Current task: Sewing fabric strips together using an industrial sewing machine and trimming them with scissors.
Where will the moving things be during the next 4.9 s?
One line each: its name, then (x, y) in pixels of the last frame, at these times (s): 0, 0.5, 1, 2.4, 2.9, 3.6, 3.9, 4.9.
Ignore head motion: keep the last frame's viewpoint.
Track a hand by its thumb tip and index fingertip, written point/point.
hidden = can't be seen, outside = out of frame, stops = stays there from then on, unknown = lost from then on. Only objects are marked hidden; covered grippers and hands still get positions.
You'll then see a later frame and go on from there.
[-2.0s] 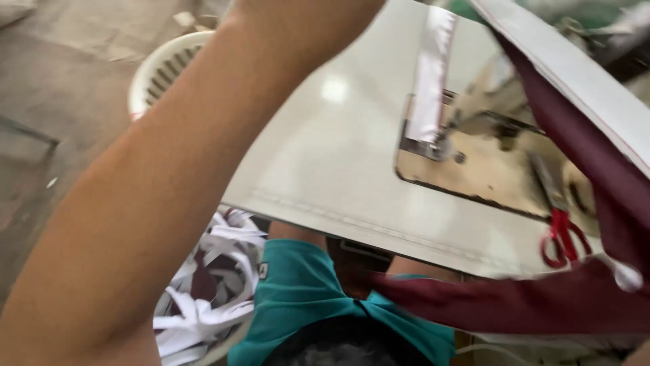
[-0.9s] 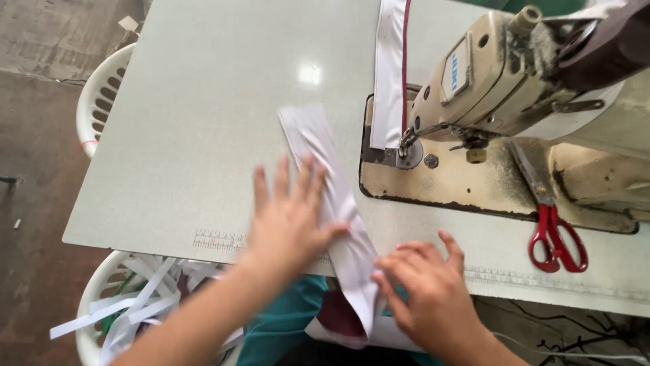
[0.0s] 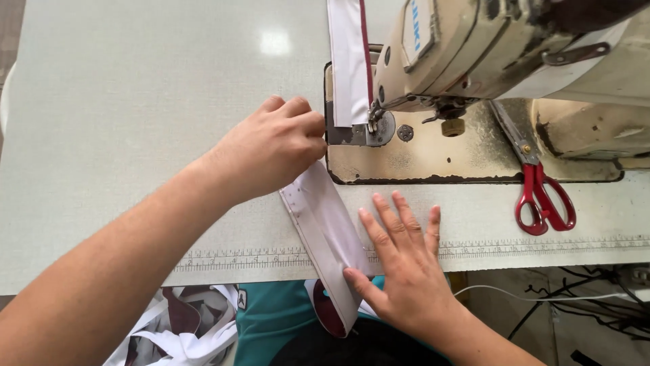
white and maroon fabric strip: (330, 239) (322, 243) (349, 264) (358, 241) (359, 250) (360, 226) stops
left hand: (307, 150)/(306, 160) (291, 155)/(290, 166) (356, 216)/(358, 177) (356, 172)/(359, 180) (367, 204)/(374, 166) (369, 178)/(373, 142) (368, 178)/(374, 138) (370, 173)/(371, 133)
right hand: (346, 273)/(359, 213) (343, 273)/(339, 219) (359, 297)/(365, 256) (375, 244)/(379, 215) (402, 181)/(391, 167) (415, 146)/(390, 132) (416, 146)/(382, 132) (521, 140)/(519, 141)

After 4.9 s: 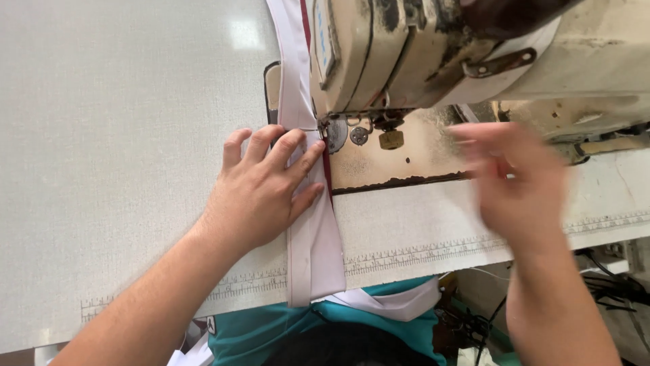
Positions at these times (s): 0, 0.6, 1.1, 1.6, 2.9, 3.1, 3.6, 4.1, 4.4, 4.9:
white and maroon fabric strip: (315, 244) (325, 253) (329, 247) (324, 245) (320, 231) (320, 232) (317, 227) (318, 233) (319, 222) (318, 231)
white and maroon fabric strip: (294, 61) (294, 61) (294, 61) (294, 61) (291, 58) (290, 56) (285, 38) hidden hidden hidden
left hand: (320, 188)/(318, 145) (330, 235)/(323, 200) (342, 247)/(322, 200) (341, 247)/(329, 194) (341, 247)/(318, 196) (337, 248)/(327, 198) (332, 208)/(319, 155) (335, 212)/(320, 160) (339, 231)/(317, 178) (336, 241)/(324, 189)
right hand: (474, 140)/(471, 141) (458, 211)/(450, 187) (369, 233)/(350, 208) (354, 238)/(332, 210) (351, 242)/(332, 212) (350, 245)/(331, 216) (345, 201)/(326, 175) (343, 203)/(324, 176) (358, 205)/(338, 176) (350, 228)/(330, 201)

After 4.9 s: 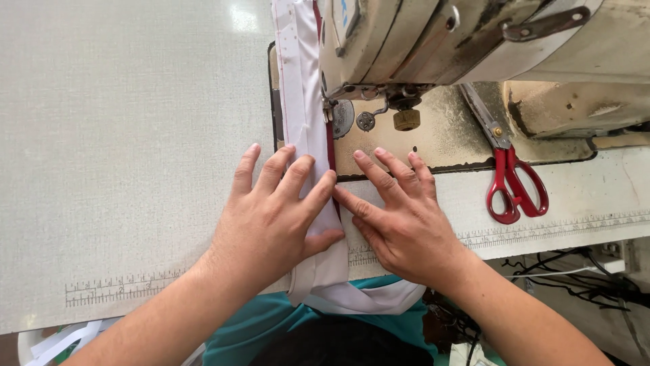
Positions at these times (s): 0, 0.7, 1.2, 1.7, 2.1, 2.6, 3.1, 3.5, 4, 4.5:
white and maroon fabric strip: (319, 219) (318, 209) (321, 216) (322, 198) (327, 179) (314, 195) (315, 193) (314, 173) (313, 151) (315, 153)
left hand: (337, 230)/(327, 174) (338, 195)/(319, 139) (342, 238)/(326, 182) (337, 213)/(324, 149) (353, 260)/(326, 204) (333, 272)/(329, 228) (336, 280)/(332, 224) (329, 228)/(331, 181) (327, 210)/(327, 153) outside
right hand: (352, 216)/(333, 187) (350, 179)/(332, 146) (351, 220)/(334, 188) (347, 188)/(331, 159) (413, 326)/(412, 287) (373, 284)/(363, 267) (355, 238)/(337, 213) (351, 235)/(335, 212) (348, 211)/(334, 187) (343, 185)/(327, 161)

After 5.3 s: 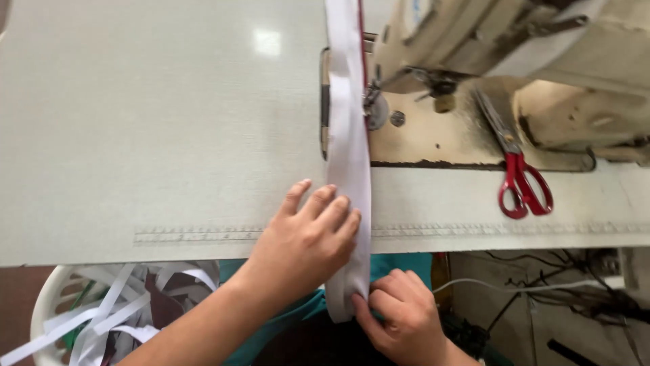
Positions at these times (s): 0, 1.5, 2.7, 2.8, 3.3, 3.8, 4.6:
white and maroon fabric strip: (350, 178) (357, 129) (350, 70) (338, 76) (288, 90) (346, 67) (366, 142)
left hand: (350, 232)/(351, 218) (365, 191)/(359, 153) outside outside (177, 102)/(192, 95) (327, 163)/(333, 147) (359, 236)/(352, 208)
right hand: (352, 293)/(376, 311) (394, 197)/(374, 180) (375, 185)/(368, 158) (374, 184)/(368, 159) (369, 183)/(364, 159) (406, 202)/(401, 183) (380, 221)/(371, 201)

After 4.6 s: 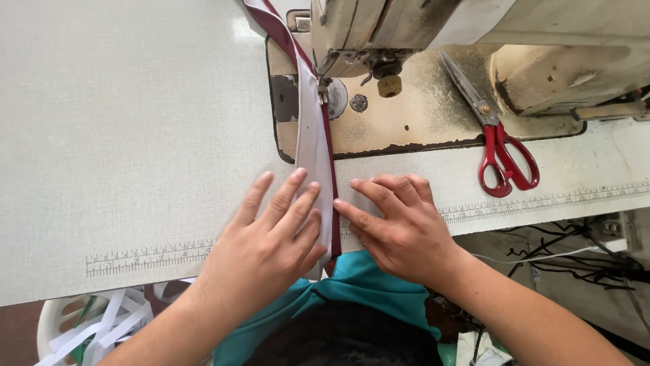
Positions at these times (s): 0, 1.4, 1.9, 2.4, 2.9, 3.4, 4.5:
white and maroon fabric strip: (315, 142) (302, 95) (298, 135) (303, 125) (302, 107) (303, 81) (302, 108)
left hand: (327, 242)/(316, 214) (323, 172)/(318, 120) (321, 249)/(308, 188) (318, 244)/(312, 182) (319, 229)/(323, 158) (316, 183)/(319, 112) (324, 213)/(314, 167)
right hand: (348, 223)/(336, 203) (338, 169)/(326, 152) (333, 238)/(328, 207) (336, 239)/(331, 208) (334, 223)/(331, 195) (333, 174)/(328, 146) (335, 217)/(324, 185)

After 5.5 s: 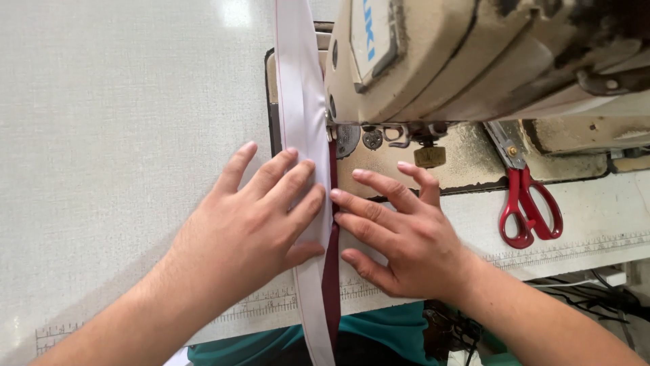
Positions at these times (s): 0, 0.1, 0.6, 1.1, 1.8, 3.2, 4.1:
white and maroon fabric strip: (308, 137) (308, 128) (309, 172) (308, 186) (310, 167) (305, 127) (307, 144)
left hand: (324, 245)/(317, 189) (317, 239)/(314, 179) (282, 68)/(287, 19) (317, 315)/(303, 261) (324, 299)/(318, 241) (321, 242)/(319, 196) (319, 254)/(309, 213)
right hand: (341, 250)/(339, 221) (341, 237)/(339, 209) (367, 232)/(356, 213) (343, 310)/(329, 277) (350, 309)/(337, 280) (342, 272)/(334, 239) (353, 290)/(338, 249)

